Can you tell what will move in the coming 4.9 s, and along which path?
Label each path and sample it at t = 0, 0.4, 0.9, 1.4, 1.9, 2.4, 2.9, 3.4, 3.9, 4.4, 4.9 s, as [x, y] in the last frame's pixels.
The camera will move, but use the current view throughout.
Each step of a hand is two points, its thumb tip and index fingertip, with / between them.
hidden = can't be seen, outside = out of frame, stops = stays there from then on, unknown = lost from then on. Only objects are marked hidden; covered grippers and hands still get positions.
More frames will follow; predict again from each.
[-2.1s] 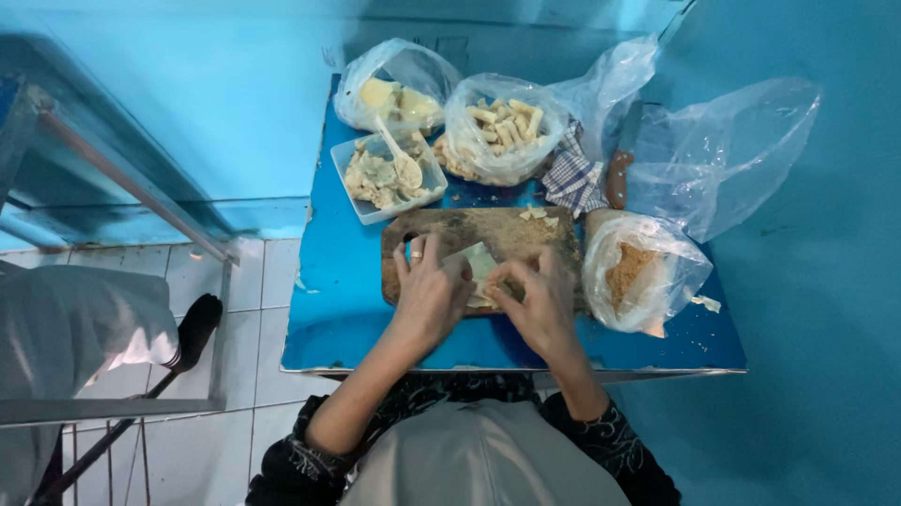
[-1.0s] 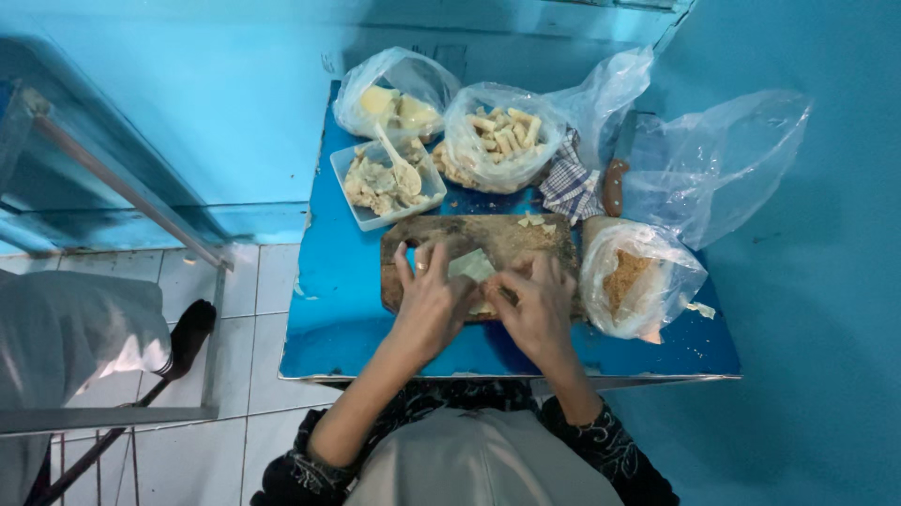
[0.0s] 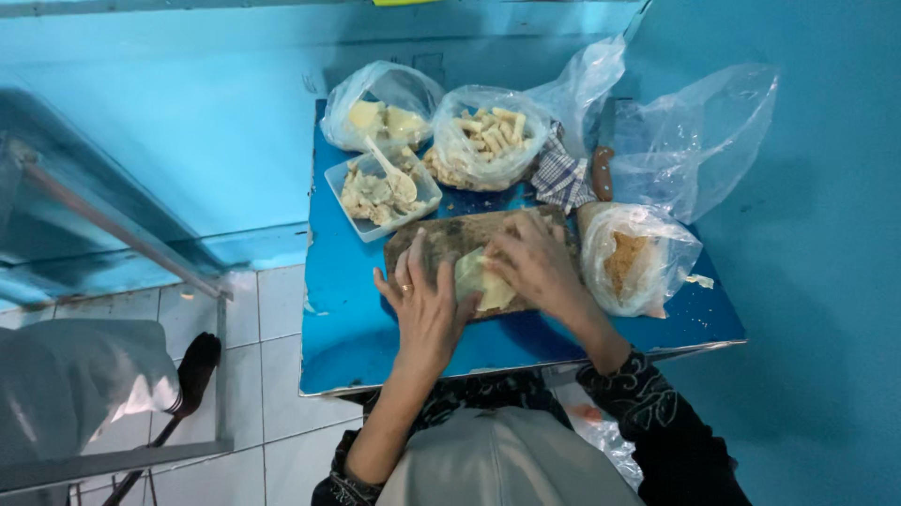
thin pale pastry wrapper: [489, 257] [486, 120] hidden hidden hidden hidden hidden hidden hidden hidden hidden
thin pale pastry wrapper: [486, 284] [486, 284] [486, 284] [486, 284] [485, 268] [495, 269] [493, 268] [491, 265] [488, 261] stops
left hand: [477, 296]/[453, 257] [468, 291]/[444, 261] [468, 275]/[452, 260] [477, 276]/[467, 268] [484, 280]/[478, 277] [484, 277]/[480, 272] [497, 271]/[496, 254] [488, 285]/[489, 270] [494, 269]/[487, 263] [491, 274]/[487, 264] [489, 259]/[489, 245]
right hand: [488, 266]/[496, 250] [491, 126]/[507, 103] [623, 230]/[625, 214] [614, 264]/[616, 255] [513, 272]/[517, 263] [531, 270]/[534, 256] [521, 271]/[522, 265] [514, 276]/[509, 266] [507, 268]/[512, 261] [511, 273]/[515, 262] [511, 263]/[509, 254]

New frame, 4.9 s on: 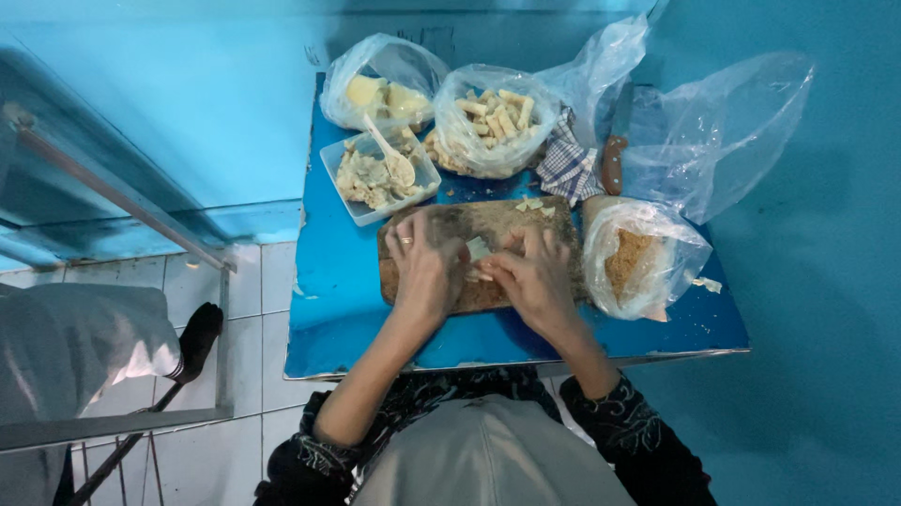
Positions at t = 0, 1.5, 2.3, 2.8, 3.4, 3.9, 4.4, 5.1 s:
thin pale pastry wrapper: [477, 257] [476, 246] [530, 164] hidden hidden hidden hidden hidden
thin pale pastry wrapper: hidden [473, 267] [473, 267] [473, 267] [510, 250] [456, 272] [441, 264] [457, 280]
left hand: [461, 266]/[462, 251] [462, 253]/[457, 240] [451, 262]/[443, 249] [447, 256]/[438, 237] [495, 252]/[500, 234] [433, 284]/[431, 274] [428, 291]/[425, 275] [438, 290]/[437, 276]
right hand: [487, 274]/[486, 261] [482, 251]/[488, 239] [529, 178]/[525, 169] [505, 98]/[523, 61] [611, 287]/[609, 268] [610, 243]/[623, 237] [451, 288]/[441, 270] [476, 284]/[484, 272]

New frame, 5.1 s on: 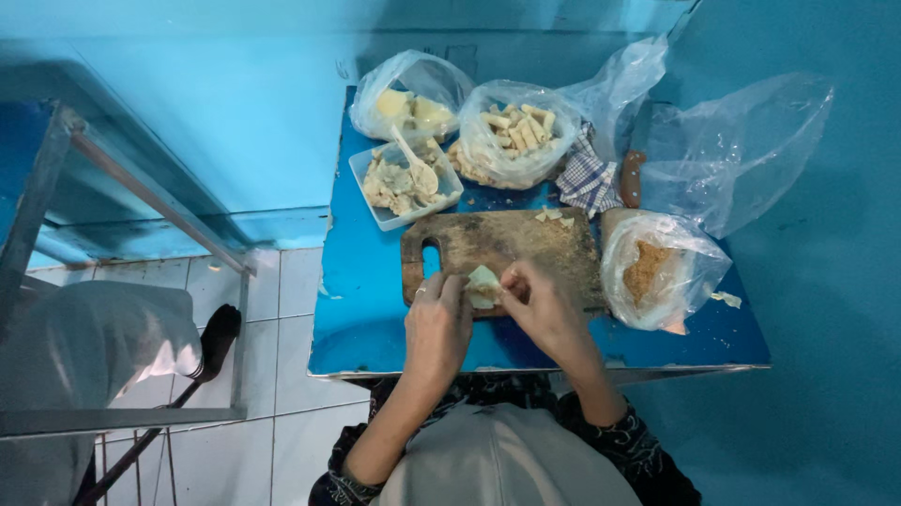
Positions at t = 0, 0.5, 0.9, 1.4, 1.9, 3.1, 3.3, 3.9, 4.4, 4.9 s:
thin pale pastry wrapper: [481, 287] [491, 289] [486, 288] [482, 280] [483, 278] [484, 273] [482, 273] [477, 258] hidden hidden
left hand: [462, 296]/[462, 283] [469, 303]/[478, 267] [473, 295]/[473, 274] [469, 309]/[468, 297] [471, 288]/[468, 259] [464, 283]/[466, 264] [463, 266]/[457, 230] [402, 283]/[384, 252] [404, 274]/[381, 249] [398, 268]/[377, 247]
right hand: [499, 292]/[507, 280] [513, 306]/[508, 279] [507, 292]/[506, 273] [493, 298]/[492, 286] [489, 291]/[499, 282] [492, 280]/[498, 267] [490, 266]/[496, 251] [491, 266]/[469, 236] [523, 126]/[523, 77] [382, 98]/[354, 88]

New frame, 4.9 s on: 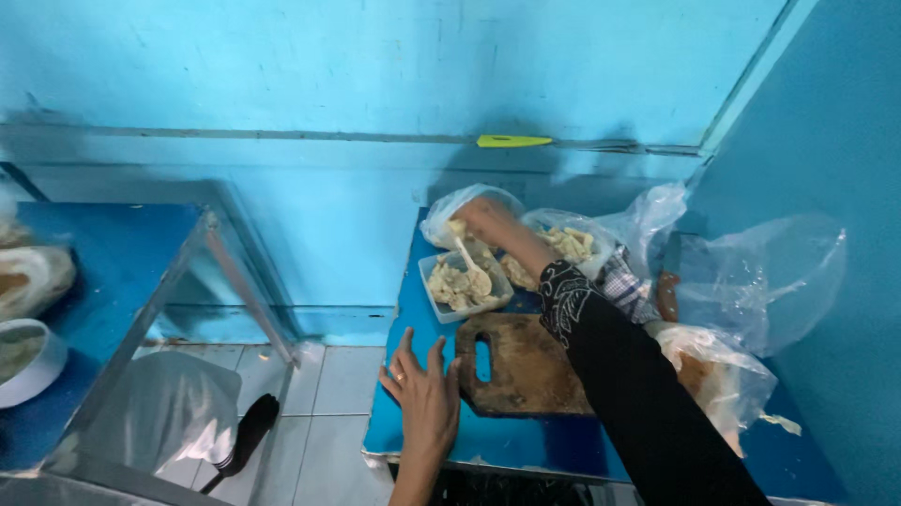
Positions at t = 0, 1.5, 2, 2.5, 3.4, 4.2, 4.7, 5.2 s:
stack of yellow pastry wrappers: [455, 226] hidden [478, 222] [522, 281] [546, 438] [497, 375] [517, 377] [444, 387]
left hand: [457, 362]/[440, 342] [456, 363]/[441, 345] [455, 363]/[442, 345] [456, 371]/[446, 349] [477, 411]/[482, 378] [487, 387]/[491, 367] [515, 405]/[501, 383] [441, 387]/[425, 363]
right hand: [457, 222]/[437, 214] [411, 219]/[420, 211] [487, 241]/[479, 229] [533, 261]/[521, 249] [564, 452]/[551, 424] [557, 380]/[546, 357] [546, 372]/[536, 368] [558, 361]/[555, 350]

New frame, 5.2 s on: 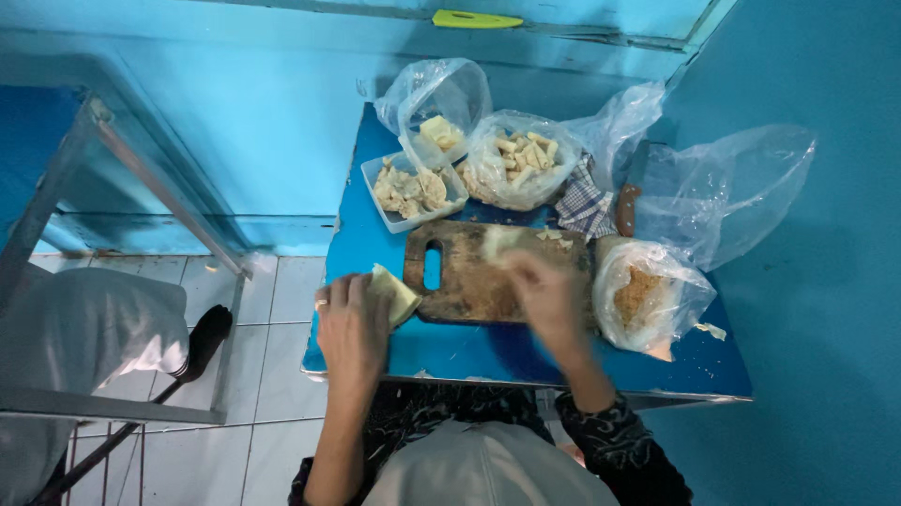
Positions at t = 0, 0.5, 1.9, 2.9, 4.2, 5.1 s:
thin pale pastry wrapper: [501, 245] [478, 274] [490, 294] [493, 295] [486, 272] [486, 284]
torn pale pastry wrapper: hidden [492, 303] [535, 260] [610, 341] [407, 290] [407, 290]
left hand: [385, 298]/[367, 273] [473, 311]/[464, 280] [460, 304]/[466, 285] [487, 277]/[495, 268] [469, 306]/[480, 269] [474, 316]/[476, 301]
right hand: [507, 270]/[506, 259] [501, 290]/[496, 285] [557, 258]/[549, 259] [640, 341]/[630, 339] [500, 314]/[496, 275] [438, 222]/[435, 217]

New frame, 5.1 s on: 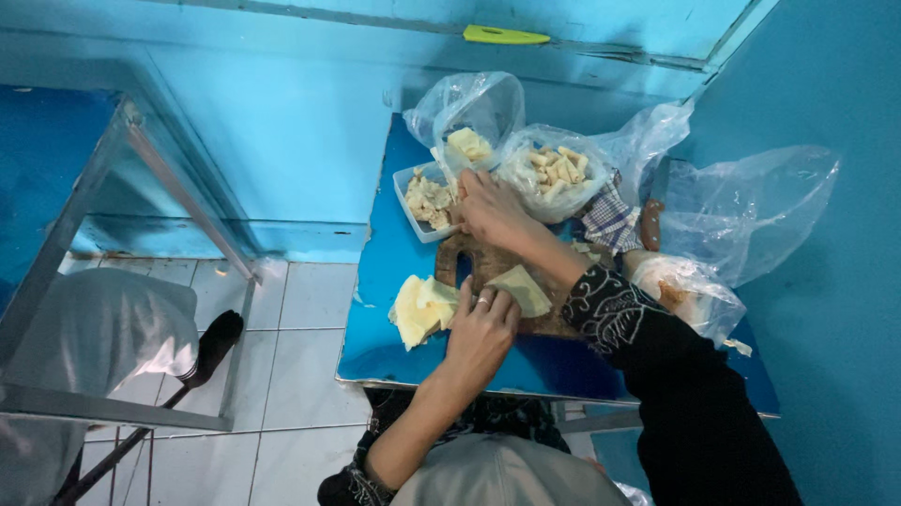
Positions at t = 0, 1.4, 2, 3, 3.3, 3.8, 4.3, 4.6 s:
clear plastic bag of rolled pastries: [553, 174] [557, 176] [569, 157] [552, 164] stops
left hand: [505, 324]/[507, 308] [553, 159]/[509, 163] [545, 114]/[529, 123] [514, 326]/[509, 297] [518, 329]/[500, 305] [519, 330]/[501, 306] [514, 331]/[501, 306] [503, 329]/[499, 304]
right hand: [467, 229]/[464, 223] [594, 153]/[624, 113] [618, 140]/[625, 51] [574, 265]/[539, 247] [541, 288]/[510, 261] [564, 264]/[534, 239] [504, 235]/[471, 210] [691, 324]/[684, 287]

